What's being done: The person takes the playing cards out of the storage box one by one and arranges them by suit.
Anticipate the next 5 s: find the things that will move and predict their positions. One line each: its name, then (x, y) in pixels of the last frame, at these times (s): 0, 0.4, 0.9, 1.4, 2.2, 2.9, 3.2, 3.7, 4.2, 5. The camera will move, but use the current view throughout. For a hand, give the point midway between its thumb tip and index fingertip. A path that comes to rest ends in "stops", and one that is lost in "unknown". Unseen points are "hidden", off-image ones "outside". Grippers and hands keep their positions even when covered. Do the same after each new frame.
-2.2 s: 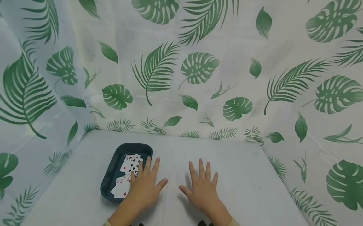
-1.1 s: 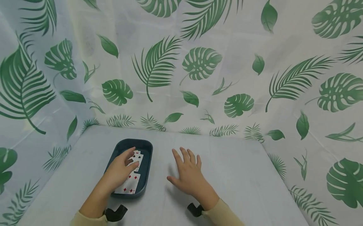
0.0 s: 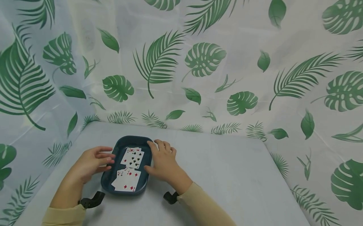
eight of spades card: (135, 159) (135, 159) (135, 159) (130, 159) (129, 159) (129, 159) (129, 159) (128, 158) (132, 153) (153, 147)
left hand: (118, 153) (113, 154) (114, 158) (115, 161) stops
right hand: (152, 153) (144, 155) (136, 155) (132, 157) (136, 158) (135, 158) (134, 158) (131, 155) (135, 151) (157, 145)

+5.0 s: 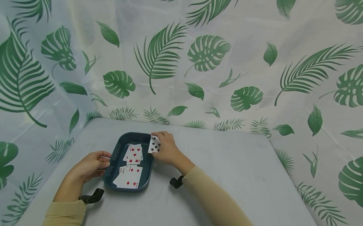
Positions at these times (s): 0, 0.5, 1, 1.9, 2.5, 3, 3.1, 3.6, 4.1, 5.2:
eight of spades card: (155, 144) (163, 146) (167, 149) stops
right hand: (159, 142) (168, 144) (172, 147) (165, 142) (146, 146) (137, 151) stops

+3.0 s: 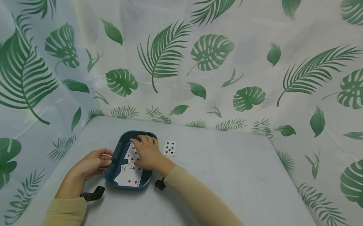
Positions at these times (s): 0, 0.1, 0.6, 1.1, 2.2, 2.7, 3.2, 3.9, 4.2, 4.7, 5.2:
five of hearts card: (134, 154) (134, 154) (132, 156) (132, 155) (132, 153) (136, 150) (150, 152) (173, 150) (179, 149) (183, 150) (184, 149)
right hand: (139, 150) (139, 150) (137, 152) (138, 152) (136, 151) (139, 149) (153, 151) (177, 150) (183, 149) (188, 148) (188, 148)

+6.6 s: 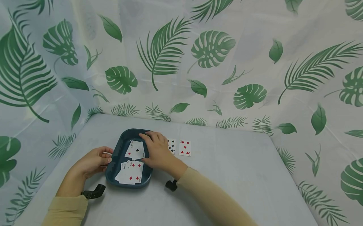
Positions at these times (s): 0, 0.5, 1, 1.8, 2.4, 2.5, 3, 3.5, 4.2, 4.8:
ace of clubs card: (138, 150) (138, 150) (133, 151) (133, 151) (131, 150) (131, 150) (136, 148) (145, 149) (168, 150) (186, 152)
right hand: (147, 146) (139, 148) (138, 149) (137, 151) (135, 148) (135, 148) (137, 148) (146, 148) (170, 148) (187, 151)

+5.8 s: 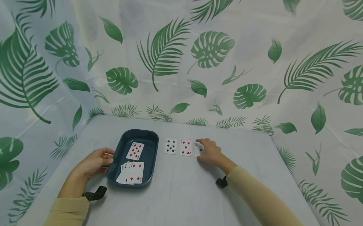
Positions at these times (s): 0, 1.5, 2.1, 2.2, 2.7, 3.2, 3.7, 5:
right hand: (203, 148) (145, 150) (137, 146) (136, 147) (138, 147) (138, 149) stops

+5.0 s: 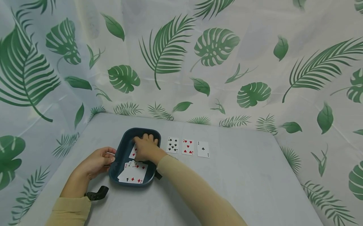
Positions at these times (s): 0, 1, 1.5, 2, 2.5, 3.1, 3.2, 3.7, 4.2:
ten of diamonds card: (133, 151) (136, 146) (147, 149) (161, 150) (180, 152) (204, 153) (207, 153) (217, 151) (219, 151)
right hand: (141, 150) (140, 145) (151, 147) (166, 149) (186, 151) (210, 152) (212, 152) (224, 150) (224, 149)

